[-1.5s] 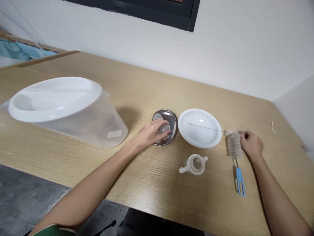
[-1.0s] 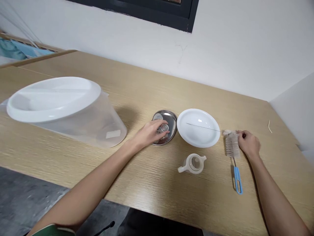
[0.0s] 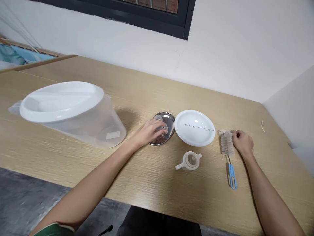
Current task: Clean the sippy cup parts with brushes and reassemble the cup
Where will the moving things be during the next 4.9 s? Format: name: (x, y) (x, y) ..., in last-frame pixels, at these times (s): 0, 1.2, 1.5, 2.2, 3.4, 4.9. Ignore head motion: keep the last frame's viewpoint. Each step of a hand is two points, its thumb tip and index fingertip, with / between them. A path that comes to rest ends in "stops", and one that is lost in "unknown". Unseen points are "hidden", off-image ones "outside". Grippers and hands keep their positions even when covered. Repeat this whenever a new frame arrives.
clear silicone spout: (163, 130) (164, 130) (160, 136) stops
white screw collar ring: hidden hidden (152, 138) (152, 138) (156, 141) (140, 135)
left hand: (166, 131)/(166, 128) (168, 133)/(165, 132) (161, 125)/(159, 122) (157, 114)/(158, 104) (170, 170)/(170, 154) (143, 153)/(138, 134)
right hand: (233, 132)/(234, 135) (234, 132)/(234, 134) (234, 132)/(233, 135) (244, 135)/(240, 137) (246, 138)/(240, 139) (248, 123)/(241, 123)

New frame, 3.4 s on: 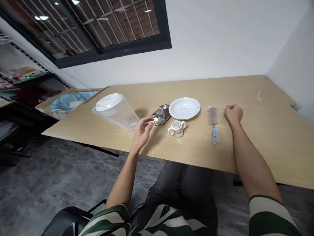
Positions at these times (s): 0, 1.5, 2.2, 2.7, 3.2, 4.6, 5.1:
clear silicone spout: (161, 119) (161, 119) (157, 114) (140, 131) (153, 133) (159, 123) (179, 111)
white screw collar ring: (156, 121) (148, 121) (151, 132) (155, 131) (164, 133) (169, 119) (186, 109)
left hand: (153, 123)/(154, 117) (145, 124)/(141, 115) (135, 136)/(130, 128) (139, 139)/(129, 128) (153, 142)/(140, 129) (152, 125)/(154, 120) (169, 128)/(165, 109)
right hand: (230, 106)/(227, 110) (205, 90)/(206, 92) (152, 115)/(153, 114) (131, 137)/(127, 129) (147, 135)/(150, 123) (150, 124)/(159, 119) (169, 112)/(175, 107)

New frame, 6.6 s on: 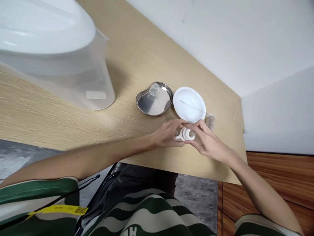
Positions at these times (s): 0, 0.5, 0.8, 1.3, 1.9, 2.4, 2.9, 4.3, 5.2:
white screw collar ring: (188, 134) (185, 135) (182, 133) (186, 133) (183, 135) (185, 135) (187, 132) (186, 133) (188, 136)
clear sippy cup body with white handles: (181, 136) (176, 133) (174, 132) (177, 133) (178, 135) (177, 134) (180, 135) (179, 136) (181, 138)
left hand: (186, 142)/(186, 123) (184, 140)/(186, 121) (183, 139)/(184, 120) (184, 140)/(184, 122) (182, 140)/(185, 125) (184, 141)/(187, 124) (184, 143)/(185, 126) (184, 145)/(184, 126) (182, 154)/(184, 127)
right hand: (189, 141)/(184, 125) (188, 138)/(179, 129) (192, 137)/(179, 135) (185, 140)/(180, 125) (193, 136)/(178, 132) (195, 134)/(181, 137) (176, 130)/(190, 130) (183, 131)/(194, 141) (220, 127)/(218, 132)

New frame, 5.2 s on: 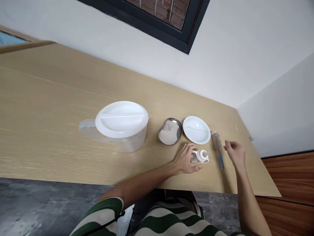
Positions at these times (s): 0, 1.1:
left hand: (203, 170)/(198, 149) (186, 125)/(178, 119)
right hand: (225, 141)/(226, 146) (239, 165)/(236, 164)

